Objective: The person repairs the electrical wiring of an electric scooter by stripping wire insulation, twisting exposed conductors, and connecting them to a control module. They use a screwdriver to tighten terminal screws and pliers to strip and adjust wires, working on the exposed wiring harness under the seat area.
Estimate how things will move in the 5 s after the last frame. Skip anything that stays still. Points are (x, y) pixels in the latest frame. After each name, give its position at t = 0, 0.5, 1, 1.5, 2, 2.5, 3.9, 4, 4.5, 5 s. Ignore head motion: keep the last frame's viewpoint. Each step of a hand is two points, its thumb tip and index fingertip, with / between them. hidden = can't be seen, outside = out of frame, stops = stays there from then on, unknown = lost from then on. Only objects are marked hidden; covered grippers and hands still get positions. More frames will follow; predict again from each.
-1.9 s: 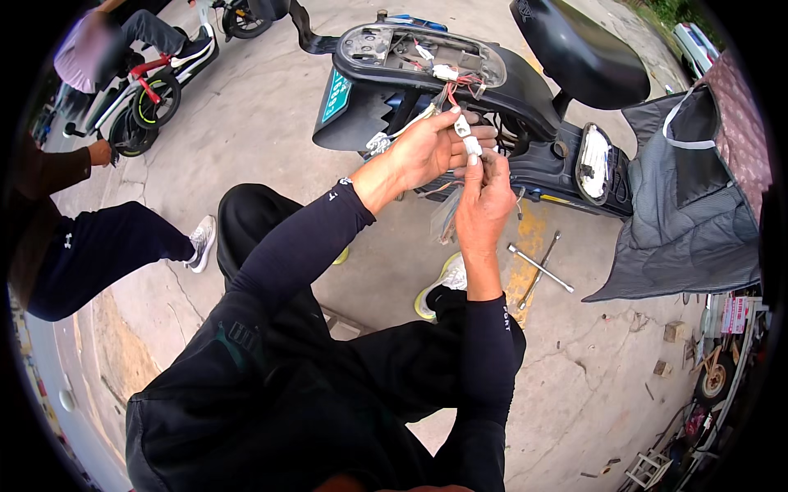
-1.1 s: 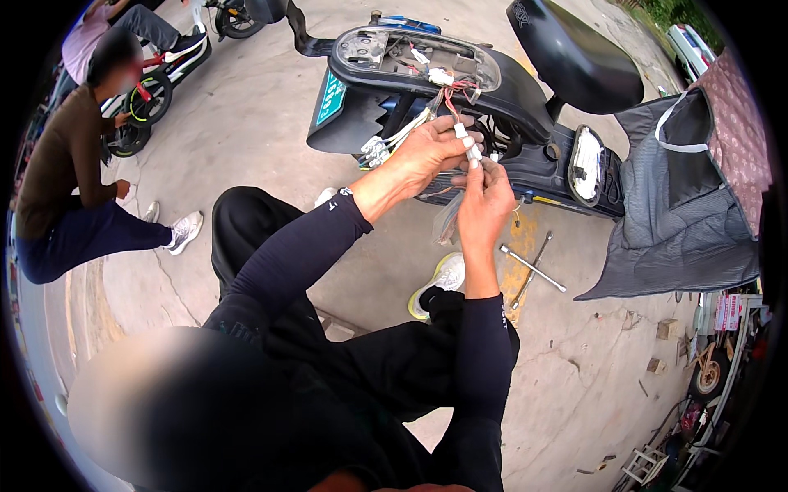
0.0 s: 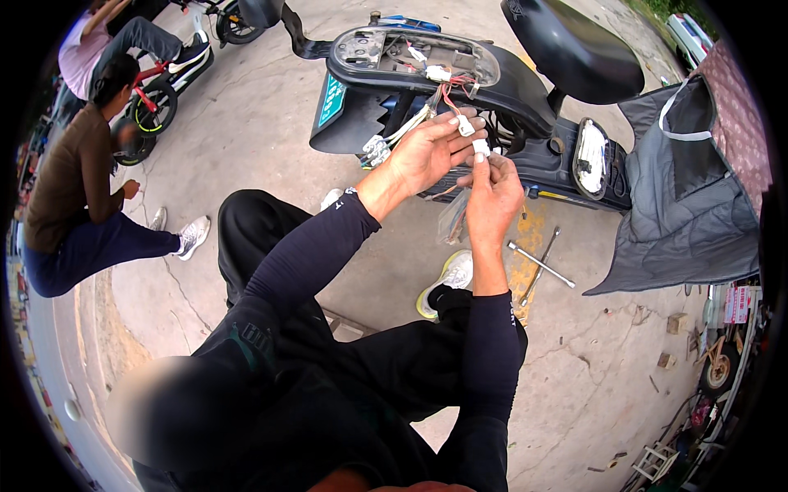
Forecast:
grey control module with coloured wires: (453, 219) (454, 219) (454, 217) (451, 218) (449, 221) (449, 221) (435, 199) (437, 201) (436, 204) (451, 199)
left hand: (455, 116)/(474, 113) (460, 111)/(470, 119) (455, 112)/(473, 120) (456, 114)/(472, 122) (461, 118)/(474, 125) (462, 119)/(473, 124) (463, 107)/(473, 122) (461, 106)/(472, 122) (472, 112)/(477, 131) (482, 103)/(490, 117)
right hand: (481, 155)/(480, 155) (480, 153)/(480, 149) (479, 151)/(479, 148) (476, 152)/(481, 150) (473, 154)/(478, 153) (473, 152)/(479, 153) (462, 145)/(462, 140) (459, 145)/(460, 139) (468, 141)/(466, 138) (482, 136)/(479, 139)

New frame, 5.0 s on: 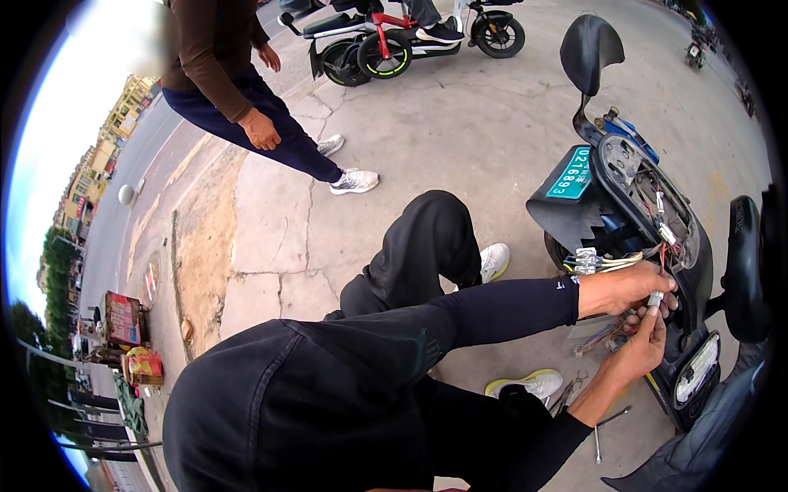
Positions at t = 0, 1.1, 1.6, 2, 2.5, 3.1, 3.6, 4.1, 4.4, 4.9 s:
white wire connector with red leads: (655, 299) (657, 294) (664, 294) (662, 289) (661, 286) (641, 284) (635, 289) stops
grey control module with coloured wires: (600, 337) (592, 328) (590, 329) (602, 324) (602, 321) (606, 304) (564, 342) (583, 364) (578, 360) (575, 355)
left hand: (673, 280)/(670, 294) (672, 265)/(669, 280) (670, 261)/(663, 283) (669, 261)/(659, 280) (664, 256)/(657, 280) (602, 315)/(619, 283) (592, 329)/(601, 305) (585, 358)/(597, 338) (582, 360)/(595, 339) (586, 335)/(593, 332)
right hand: (655, 306)/(651, 305) (649, 301)/(644, 295) (646, 296)/(638, 290) (645, 292)/(642, 286) (643, 290)/(640, 286) (630, 293)/(626, 289) (631, 324)/(632, 316) (642, 357)/(639, 353) (635, 348)/(626, 347) (641, 341)/(631, 334)

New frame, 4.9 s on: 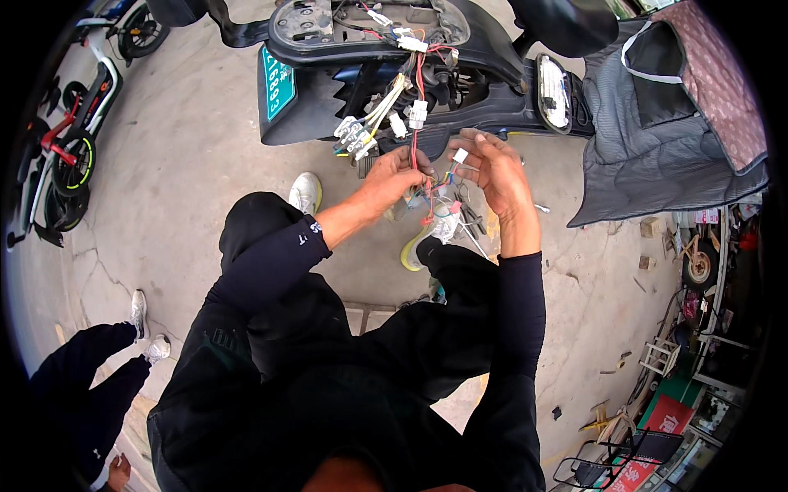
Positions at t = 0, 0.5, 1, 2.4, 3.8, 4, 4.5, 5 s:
grey control module with coloured wires: (433, 199) (421, 198) (433, 185) (441, 201) (481, 230) (475, 220) (468, 210) (467, 217)
left hand: (424, 177)/(427, 167) (422, 176)/(429, 166) (424, 178)/(423, 161) (428, 145)/(440, 151) (505, 168)/(506, 165) (493, 167)/(492, 167) (484, 168)/(474, 162) (481, 166)/(471, 163)
right hand: (478, 132)/(463, 133) (461, 157)/(458, 149) (442, 219)/(437, 206) (487, 162)/(476, 165) (519, 151)/(512, 149) (505, 151)/(499, 147) (500, 151)/(497, 150) (488, 151)/(486, 145)

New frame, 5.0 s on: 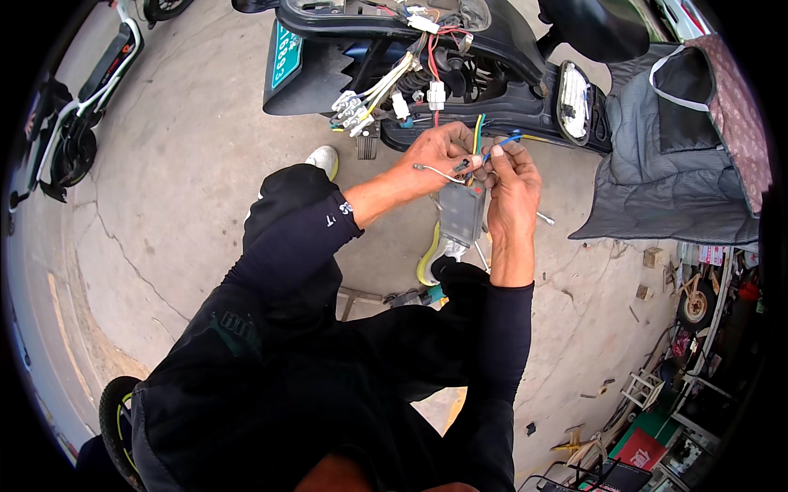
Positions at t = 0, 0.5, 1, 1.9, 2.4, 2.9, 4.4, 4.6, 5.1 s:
grey control module with coloured wires: (461, 212) (455, 183) (433, 168) (418, 154) stops
white terminal block with wires: (352, 112) (352, 112) (356, 121) (392, 129) (388, 115) (376, 104) (363, 111) (345, 110) (401, 125)
yellow T-handle socket wrench: hidden hidden hidden hidden (473, 293) (473, 293) (472, 287) (475, 290) (507, 299)
left hand: (484, 160)/(474, 157) (480, 159)/(472, 155) (358, 133)/(360, 105) (394, 98)/(423, 115) (385, 79)/(424, 95) (373, 78)/(418, 83) (375, 78)/(402, 91) (352, 76)/(393, 80) (410, 89)/(445, 112)
right hand: (495, 147)/(494, 141) (482, 146)/(481, 147) (473, 141)/(471, 145) (468, 147)/(475, 142) (583, 246)/(578, 235) (428, 304)/(438, 312) (438, 292)/(442, 299) (440, 295)/(447, 303) (519, 332)/(494, 313)

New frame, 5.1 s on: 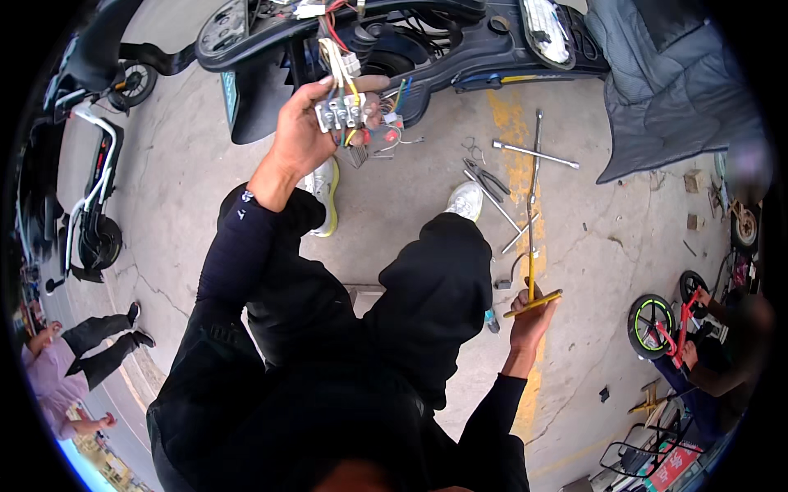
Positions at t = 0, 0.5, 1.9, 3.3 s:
white terminal block with wires: (341, 113) (358, 116) (339, 111) (343, 108)
yellow T-handle socket wrench: (532, 261) (479, 269) (418, 325) (385, 270)
left hand: (325, 77)/(379, 82) (342, 81)/(383, 94) (339, 77)/(355, 100) (355, 76)/(364, 112)
right hand: (559, 294)/(529, 278) (521, 338)/(534, 302) (420, 296)/(407, 272) (478, 300)/(439, 263)

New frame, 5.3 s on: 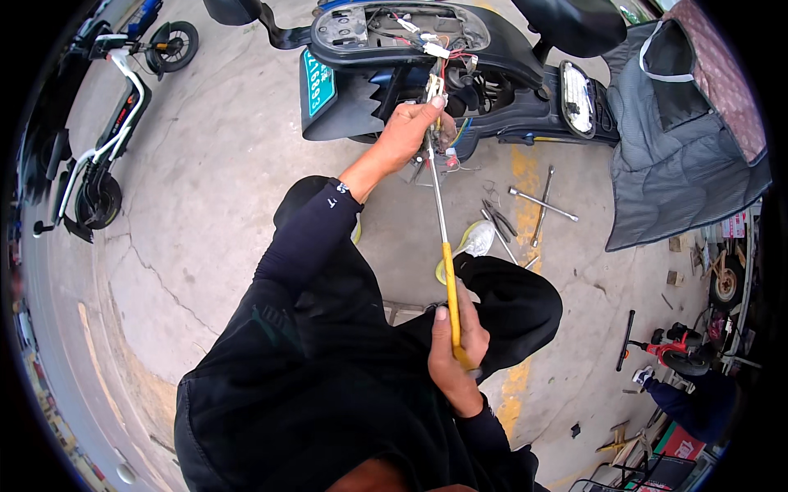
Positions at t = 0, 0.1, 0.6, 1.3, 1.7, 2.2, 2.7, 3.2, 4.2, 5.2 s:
white terminal block with wires: (431, 123) (434, 128) (431, 134) (433, 134) (434, 135) (447, 132) (450, 126) hidden hidden (442, 134)
yellow T-handle socket wrench: (447, 258) (438, 261) (474, 279) (464, 271) (465, 266) (446, 264) (461, 255) (478, 250) (478, 268) (468, 262)
left hand: (439, 99)/(452, 136) (447, 98)/(454, 133) (436, 97)/(455, 134) (431, 96)/(456, 133) (434, 98)/(455, 137) (464, 114)/(469, 150) (467, 109)/(471, 144) (473, 114)/(476, 147) (470, 108)/(476, 146) (454, 106)/(467, 141)
right hand: (440, 311)/(459, 276) (433, 310)/(451, 277) (485, 333)/(497, 304) (463, 318)/(474, 292) (479, 309)/(462, 283) (444, 309)/(457, 281) (456, 292)/(449, 286) (471, 268)/(472, 264) (474, 264)/(474, 252) (463, 272)/(472, 283)

